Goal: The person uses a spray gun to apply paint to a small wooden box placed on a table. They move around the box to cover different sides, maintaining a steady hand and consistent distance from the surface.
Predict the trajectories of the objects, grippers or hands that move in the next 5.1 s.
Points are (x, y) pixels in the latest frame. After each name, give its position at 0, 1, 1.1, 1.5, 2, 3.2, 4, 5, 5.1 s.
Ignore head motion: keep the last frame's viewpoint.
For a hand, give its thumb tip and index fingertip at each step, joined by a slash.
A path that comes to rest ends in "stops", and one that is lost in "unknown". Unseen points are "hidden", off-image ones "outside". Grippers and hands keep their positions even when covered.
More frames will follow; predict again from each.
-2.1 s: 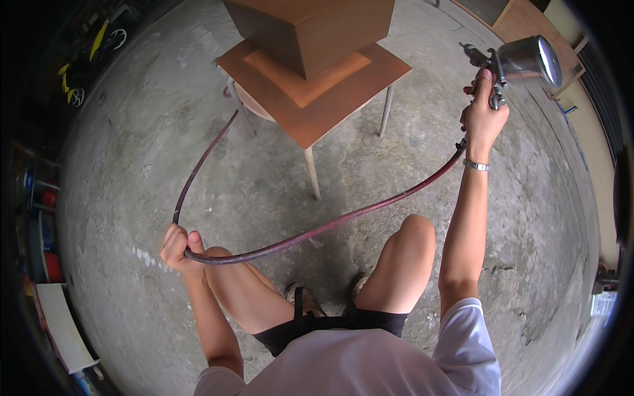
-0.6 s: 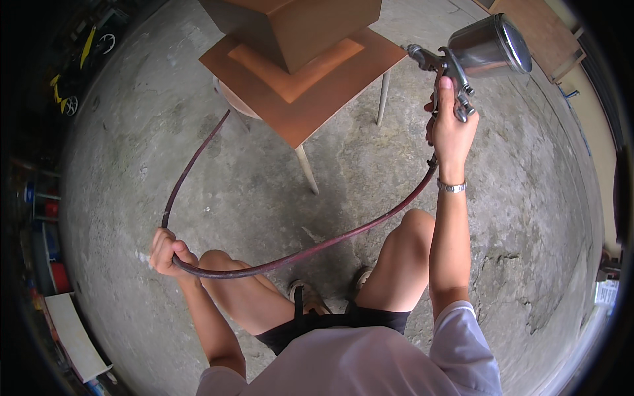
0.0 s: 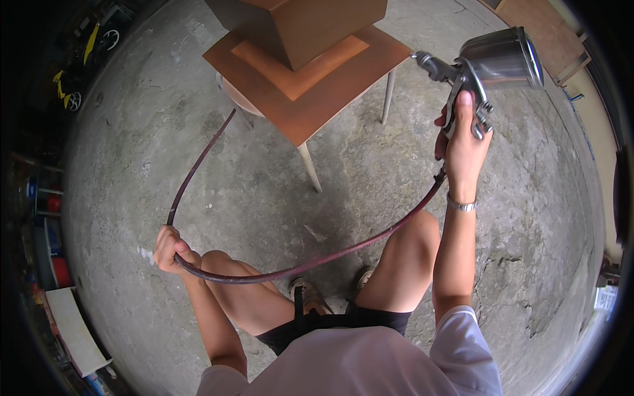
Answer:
metal spray gun with paint cup: (474, 74) (477, 48) (493, 43) (478, 75) (410, 161) (461, 87) (485, 41) (411, 165) (410, 164)
dark red air hose: (282, 273) (284, 259) (287, 248) (275, 284) (257, 320) (260, 300) (268, 279) (245, 337) (245, 337)
right hand: (460, 92)/(444, 108) (462, 60)/(448, 82) (475, 51)/(461, 71) (464, 100)/(448, 113) (387, 216)/(387, 218) (442, 124)/(427, 133) (468, 59)/(452, 87) (390, 233)/(382, 217) (384, 247)/(378, 224)

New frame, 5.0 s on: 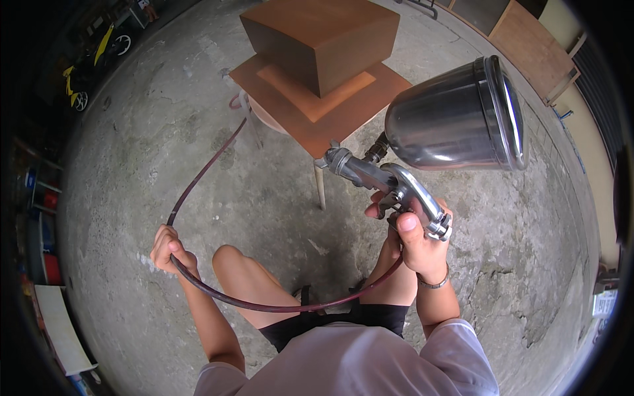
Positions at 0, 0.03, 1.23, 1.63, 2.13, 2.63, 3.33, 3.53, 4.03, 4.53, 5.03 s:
metal spray gun with paint cup: (411, 158) (411, 157) (449, 94) (440, 89) (515, 77) (434, 143) (458, 86) (483, 77) (425, 143) (467, 88) (529, 72)
dark red air hose: (272, 309) (272, 309) (279, 291) (287, 292) (331, 226) (306, 280) (326, 246) (331, 226) (303, 275) (318, 249) (322, 218)
left hand: (173, 237)/(178, 246) (173, 238)/(178, 247) (179, 230)/(181, 240) (184, 229)/(183, 239) (210, 222)/(198, 237) (199, 223)/(195, 233) (222, 218)/(207, 235) (225, 219)/(210, 237) (208, 218)/(201, 234) (218, 220)/(205, 235) (222, 206)/(200, 217)
right hand: (399, 202)/(390, 200) (396, 210)/(388, 205) (433, 135)/(420, 148) (427, 132)/(415, 136) (494, 77)/(477, 91) (409, 183)/(409, 188) (439, 101)/(433, 108) (463, 82)/(454, 91) (407, 179)/(402, 184) (448, 102)/(439, 112) (526, 87)/(503, 90)

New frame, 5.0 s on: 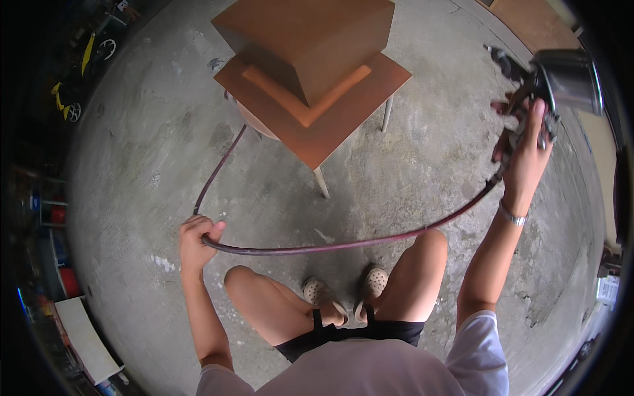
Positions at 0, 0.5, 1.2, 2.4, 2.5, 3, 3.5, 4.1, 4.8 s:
metal spray gun with paint cup: (543, 83) (612, 196) hidden (75, 267) (131, 118) (143, 63) (157, 57) (284, 184) (148, 49)
dark red air hose: (317, 248) (272, 383) (50, 212) (128, 43) (126, 38) (130, 21) (132, 18) (159, 16) (144, 6)
left hand: (225, 223)/(206, 236) (201, 299)/(186, 306) (101, 134)/(95, 140) (170, 23)/(162, 18) (176, 14)/(165, 11) outside outside (183, 1)/outside outside
right hand: (538, 102)/(512, 99) (602, 233)/(568, 261) unknown

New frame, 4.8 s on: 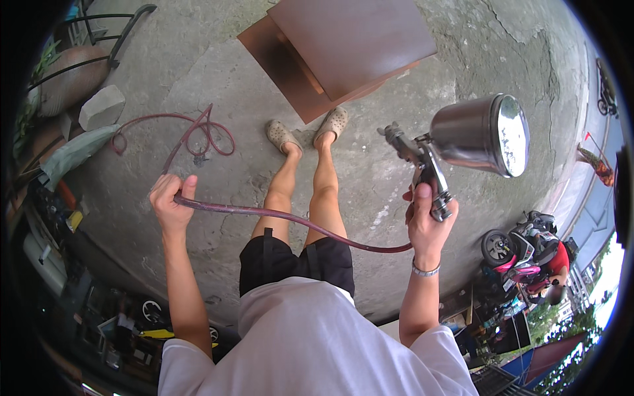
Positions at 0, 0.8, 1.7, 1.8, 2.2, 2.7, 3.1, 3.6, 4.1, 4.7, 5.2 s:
metal spray gun with paint cup: (439, 148) (518, 89) (413, 154) (395, 166) (489, 88) (508, 91) (397, 139) (493, 71) (542, 145) (438, 289) (329, 311)
dark red air hose: (282, 215) (315, 173) (268, 212) (260, 219) (290, 177) (289, 172) (257, 209) (297, 158) (296, 162) outside outside
left hand: (196, 173)/(179, 193) (214, 170)/(191, 191) (182, 163)/(166, 184) (181, 164)/(165, 185) (192, 166)/(172, 185) (191, 163)/(171, 185) (174, 163)/(158, 184) (192, 154)/(169, 175) (172, 149)/(162, 166) unknown
right hand: (415, 180)/(412, 185) (498, 94)/(484, 108) (382, 196)/(388, 200) (365, 216)/(373, 211) (469, 103)/(457, 116) (490, 97)/(471, 109) (367, 183)/(373, 180) (471, 82)/(460, 98) (530, 154)/(508, 141) (384, 279)/(364, 215) (305, 279)/(296, 260)

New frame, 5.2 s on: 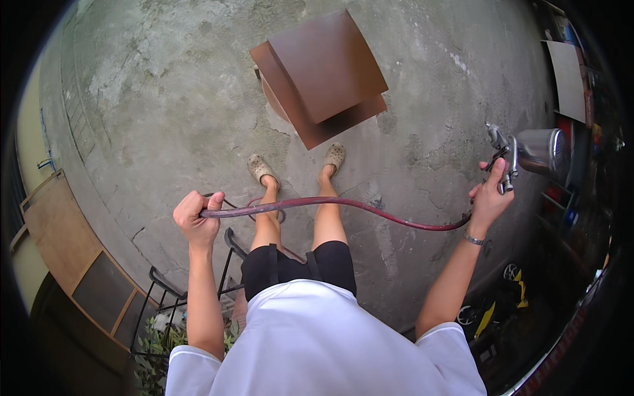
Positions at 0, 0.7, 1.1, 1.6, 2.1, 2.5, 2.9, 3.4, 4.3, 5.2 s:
metal spray gun with paint cup: (519, 153) (393, 149) (347, 180) (451, 114) (405, 146) (349, 171) (437, 111) (416, 118) (458, 106) (389, 148)
dark red air hose: (317, 200) (265, 204) (243, 213) (278, 183) (259, 194) (238, 205) (273, 174) (267, 171) (275, 162) (267, 195)
left hand: (222, 190)/(205, 211) (182, 180)/(169, 203) (175, 178)/(162, 201) (203, 184)/(184, 203) (180, 176)/(167, 201) (174, 175)/(159, 199) (191, 174)/(174, 196) (183, 165)/(167, 192) (192, 172)/(173, 195) (186, 168)/(166, 189)
right hand: (500, 158)/(489, 158) (379, 170)/(378, 177) (325, 214)/(332, 213) (434, 121)/(430, 128) (386, 166)/(381, 176) (330, 199)/(335, 199) (418, 123)/(411, 136) (398, 134)/(392, 146) (439, 108)/(430, 118) (368, 174)/(367, 180)

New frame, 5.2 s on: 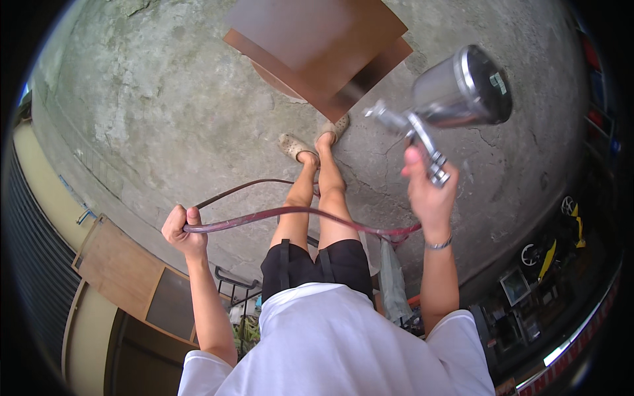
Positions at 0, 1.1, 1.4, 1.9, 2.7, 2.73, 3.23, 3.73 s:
metal spray gun with paint cup: (428, 109) (357, 234) (273, 259) (374, 301) (199, 119) (187, 112) (295, 161) (355, 222)
dark red air hose: (287, 210) (165, 211) (74, 205) (112, 150) (84, 58) (83, 58) (115, 54) (130, 43)
left hand: (194, 201)/(185, 227) (117, 163)/(108, 182) (32, 132)/(30, 156) (71, 89)/(45, 103) unknown
right hand: (408, 153)/(408, 157) (310, 253)/(313, 244) (231, 263)/(221, 251) (353, 285)/(337, 268) (156, 118)/(159, 130) (140, 114)/(145, 126) (249, 147)/(239, 155) (324, 196)/(298, 193)

